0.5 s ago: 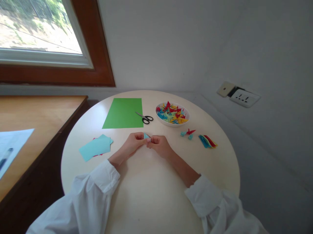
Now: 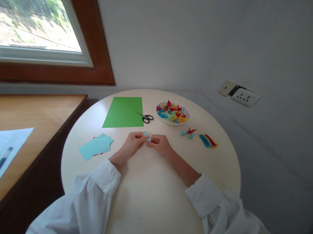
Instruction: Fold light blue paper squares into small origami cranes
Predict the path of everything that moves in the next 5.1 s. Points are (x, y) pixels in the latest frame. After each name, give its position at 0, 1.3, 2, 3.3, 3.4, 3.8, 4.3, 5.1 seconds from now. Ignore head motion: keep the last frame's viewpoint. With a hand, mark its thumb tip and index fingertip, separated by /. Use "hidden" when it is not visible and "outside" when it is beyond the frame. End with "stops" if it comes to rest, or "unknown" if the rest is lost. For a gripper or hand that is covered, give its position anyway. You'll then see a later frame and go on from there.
right hand: (144, 142)/(151, 146) (144, 141)/(150, 145) (147, 139)/(152, 144) (152, 136)/(149, 131) (154, 134)/(150, 130) (153, 135)/(151, 129) (150, 137)/(149, 130) (149, 136)/(152, 134)

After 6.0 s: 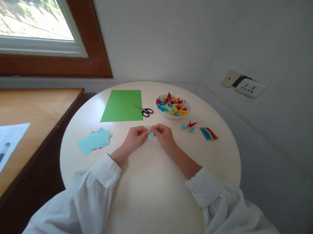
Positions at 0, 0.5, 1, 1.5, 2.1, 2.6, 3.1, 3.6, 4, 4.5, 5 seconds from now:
left hand: (152, 132)/(149, 137) (155, 132)/(154, 135) (157, 135)/(153, 138) (155, 134)/(154, 138) (152, 129)/(150, 131) stops
right hand: (150, 128)/(152, 132) (153, 125)/(154, 132) (151, 127)/(156, 135) (153, 126)/(156, 133) (152, 127)/(153, 130) (152, 135)/(153, 133) stops

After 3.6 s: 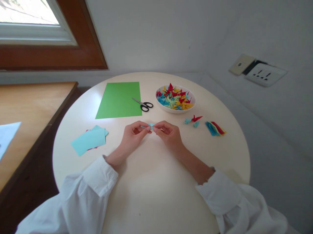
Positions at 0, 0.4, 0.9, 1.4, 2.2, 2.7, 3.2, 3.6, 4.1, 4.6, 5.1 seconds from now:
left hand: (152, 128)/(150, 128) (152, 128)/(150, 130) (153, 128)/(149, 129) (152, 127)/(148, 129) (151, 128)/(148, 127) (152, 127)/(148, 127) (152, 127)/(149, 127) (152, 129)/(147, 127) (153, 131)/(148, 125) (150, 127)/(145, 120) (150, 127)/(148, 126)

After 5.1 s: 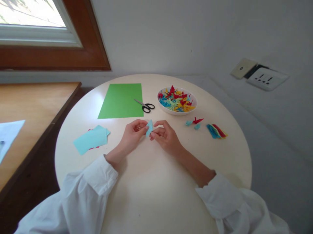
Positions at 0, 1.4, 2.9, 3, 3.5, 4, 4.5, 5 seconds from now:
right hand: (151, 135)/(154, 128) (151, 135)/(153, 135) (152, 129)/(155, 130) (152, 129)/(155, 130) (152, 132)/(154, 132) (152, 130)/(157, 130) (153, 128)/(157, 125) (152, 131)/(155, 124)

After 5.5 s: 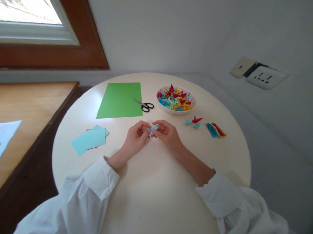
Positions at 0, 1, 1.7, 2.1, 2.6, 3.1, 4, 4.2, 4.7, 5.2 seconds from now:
left hand: (152, 130)/(151, 130) (150, 132)/(150, 131) (153, 132)/(151, 132) (151, 132)/(149, 131) (150, 124)/(149, 122) (151, 128)/(149, 125) (155, 131)/(152, 128) stops
right hand: (151, 131)/(153, 125) (150, 132)/(153, 132) (152, 131)/(161, 124) (153, 131)/(155, 124) (155, 130)/(157, 128) (154, 133)/(154, 131) stops

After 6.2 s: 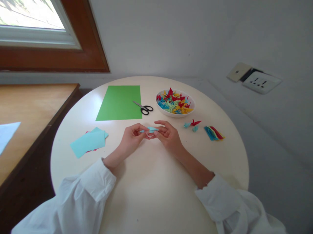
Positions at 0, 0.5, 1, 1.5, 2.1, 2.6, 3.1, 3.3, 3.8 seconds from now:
light blue folded origami paper: (151, 130) (149, 130) (149, 130) (147, 129) (145, 129) (144, 138) (149, 128) stops
left hand: (151, 132)/(149, 132) (150, 131)/(146, 125) (154, 134)/(152, 130) (150, 130)/(150, 131) (148, 129)/(148, 121) (149, 136)/(154, 125) (150, 129)/(149, 127) (150, 129)/(149, 128) (152, 131)/(150, 130)
right hand: (153, 131)/(155, 124) (153, 131)/(152, 127) (154, 130)/(153, 133) (151, 133)/(152, 137) (154, 131)/(153, 129) (150, 136)/(147, 134) (155, 130)/(153, 128) (154, 131)/(152, 127) (153, 132)/(152, 131)

